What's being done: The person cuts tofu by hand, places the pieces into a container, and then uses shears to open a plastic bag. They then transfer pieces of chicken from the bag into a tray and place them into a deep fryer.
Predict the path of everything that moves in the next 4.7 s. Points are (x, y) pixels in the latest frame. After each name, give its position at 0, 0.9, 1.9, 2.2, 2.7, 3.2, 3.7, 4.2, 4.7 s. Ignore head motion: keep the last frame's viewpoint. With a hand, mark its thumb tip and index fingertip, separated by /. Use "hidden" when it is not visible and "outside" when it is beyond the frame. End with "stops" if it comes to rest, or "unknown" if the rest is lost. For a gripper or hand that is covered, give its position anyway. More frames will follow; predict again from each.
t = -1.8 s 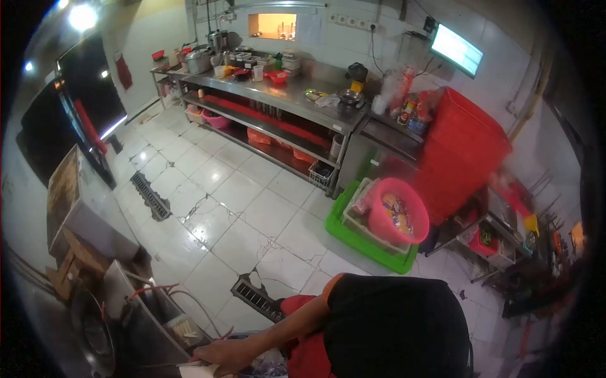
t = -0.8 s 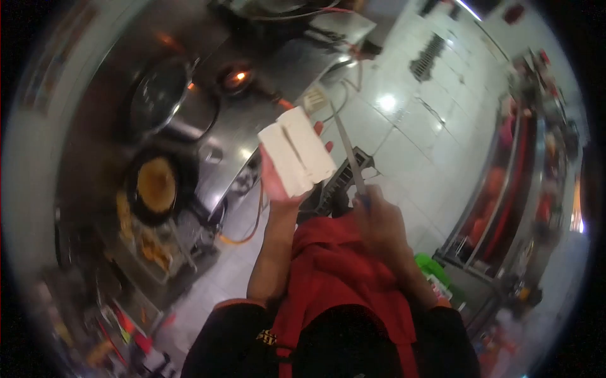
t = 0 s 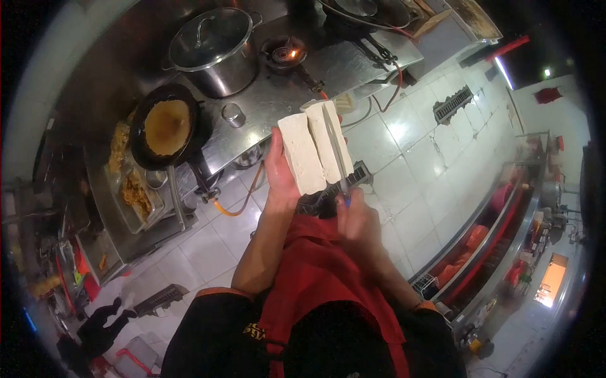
white tofu block, sliced: (315, 147) (312, 154) (291, 155) (294, 155) (283, 146) (287, 147) (296, 151) (301, 146) (332, 141)
blue-handled knife: (342, 174) hidden (359, 201) (347, 189) (303, 183) (298, 178) (306, 192) (314, 207) (337, 202)
left hand: (274, 124)/(321, 108) (269, 132)/(320, 112) (254, 137)/(295, 115) (254, 134)/(286, 108) (232, 135)/(260, 103) (251, 129)/(262, 100) (262, 130)/(277, 102) (250, 134)/(282, 106) (298, 125)/(316, 105)
right hand: (340, 197)/(347, 195) (326, 192)/(329, 187) (358, 182)/(331, 184) (353, 172)/(337, 190) (307, 211)/(315, 206) (300, 206)/(309, 202) (296, 198)/(307, 199) (311, 175)/(308, 211) (337, 173)/(340, 204)

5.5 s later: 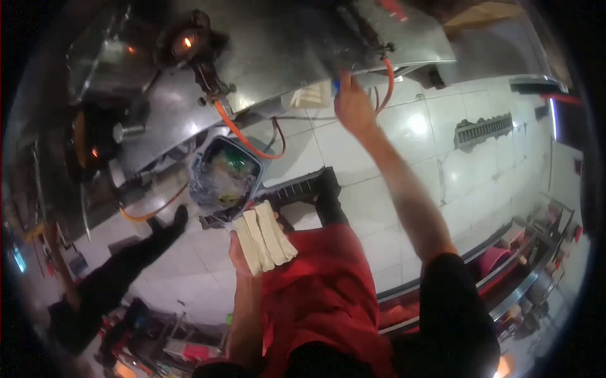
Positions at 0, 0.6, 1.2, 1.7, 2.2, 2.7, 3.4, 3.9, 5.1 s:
white tofu block, sliced: (263, 238) (288, 172) (292, 160) (305, 153) (296, 154) (297, 168) (298, 168) (299, 168) (300, 125)
small stack of tofu slices: hidden hidden hidden (314, 147) (311, 134) (310, 99) (310, 102) (311, 99) (295, 115)
blue-handled knife: (336, 83) (338, 56) stops
left hand: (229, 227)/(255, 201) (285, 164)/(283, 155) (290, 157)/(288, 151) (305, 151)/(301, 145) (304, 155)/(298, 144) (305, 170)/(298, 159) (305, 171)/(299, 160) (305, 172)/(300, 161) (308, 130)/(292, 128)
right hand: (341, 91)/(347, 71) (297, 177)/(300, 147) (301, 167)/(299, 148) (311, 149)/(308, 143) (308, 131)/(304, 127) (306, 105)/(298, 100) (305, 105)/(299, 102) (310, 103)/(305, 96) (303, 122)/(300, 121)

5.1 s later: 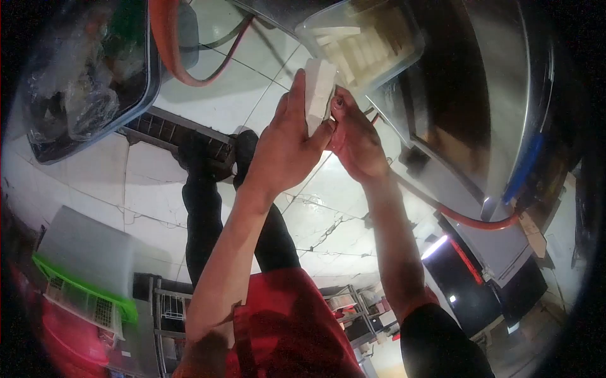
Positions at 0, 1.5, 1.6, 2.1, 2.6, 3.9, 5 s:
white tofu block, sliced: (319, 93) (247, 124) (248, 124) (263, 116) (321, 78) hidden hidden
blue-handled knife: (527, 159) (527, 159) (527, 159) (527, 159) (527, 159) (536, 139) (139, 233)
left hand: (327, 122)/(297, 76) (254, 148)/(252, 110) (254, 148)/(252, 111) (270, 141)/(266, 106) (331, 105)/(309, 62) (165, 280)/(166, 262) (100, 361)/(99, 349)
right hand: (339, 101)/(324, 84) (324, 25)/(339, 10) (325, 26)/(333, 11) (327, 23)/(337, 5) (333, 69)/(325, 58) (519, 175)/(561, 169) (120, 285)/(128, 273)

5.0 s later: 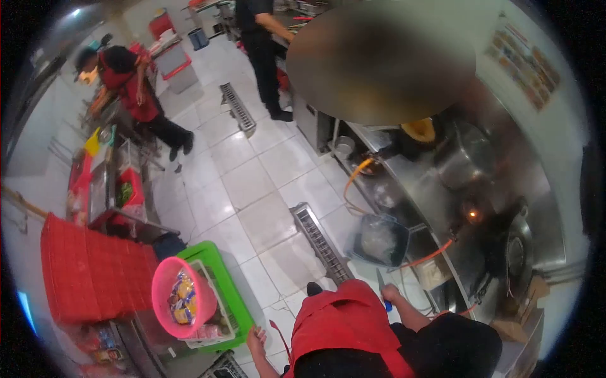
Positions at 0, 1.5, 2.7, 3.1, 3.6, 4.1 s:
blue-handled knife: (383, 289) outside hidden hidden hidden hidden
perforated metal skimmer: hidden hidden hidden hidden (337, 17) (347, 28)
left hand: (253, 325)/(255, 323) outside (220, 246)/(224, 250) (209, 182)/(212, 187) (224, 128)/(226, 131) (209, 132)/(212, 138)
right hand: (381, 292)/(382, 292) (289, 288)/(292, 286) (321, 234)/(324, 235) (306, 200)/(307, 202) (335, 41)/(335, 44) (334, 26)/(339, 32)

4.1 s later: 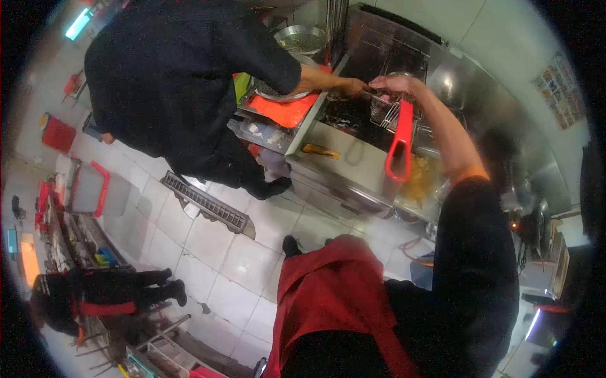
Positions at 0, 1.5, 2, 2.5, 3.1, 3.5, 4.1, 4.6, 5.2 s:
perforated metal skimmer: (400, 83) (356, 110) (357, 131) (350, 123) (350, 104) (347, 91) (363, 139) (357, 120) (342, 131)
left hand: (265, 323)/(268, 320) (212, 269)/(218, 268) (248, 181)/(247, 176) (275, 148)/(274, 145) (320, 73)/(317, 67) (240, 251)/(246, 250) (229, 278)/(235, 278) (222, 271)/(229, 269) (229, 289)/(234, 288)
right hand: (372, 81)/(372, 83) (365, 157)/(368, 138) (360, 141)/(358, 134) (355, 134)/(354, 133) (345, 117)/(352, 112) (353, 119)/(357, 113) (395, 186)/(394, 166) (373, 167)/(372, 142) (366, 141)/(361, 132)

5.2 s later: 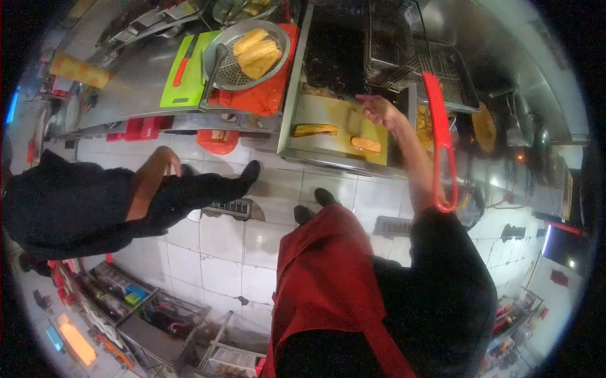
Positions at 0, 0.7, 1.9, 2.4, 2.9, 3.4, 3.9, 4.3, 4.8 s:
perforated metal skimmer: (327, 92) (349, 93) (371, 10) (386, 29) (386, 29) (386, 29) (386, 29) (386, 29) hidden
empty rectangular steel tray: (450, 78) (450, 78) (450, 78) (450, 78) (450, 78) (452, 81) (467, 89) (481, 79) (410, 28)
right hand: (365, 106)/(355, 95) (407, 141)/(399, 127) (385, 130)/(395, 95) (367, 118)/(373, 92) (435, 154)/(437, 155) (450, 94)/(441, 100) (469, 124)/(462, 122) (511, 125)/(506, 126) (471, 55)/(467, 58)

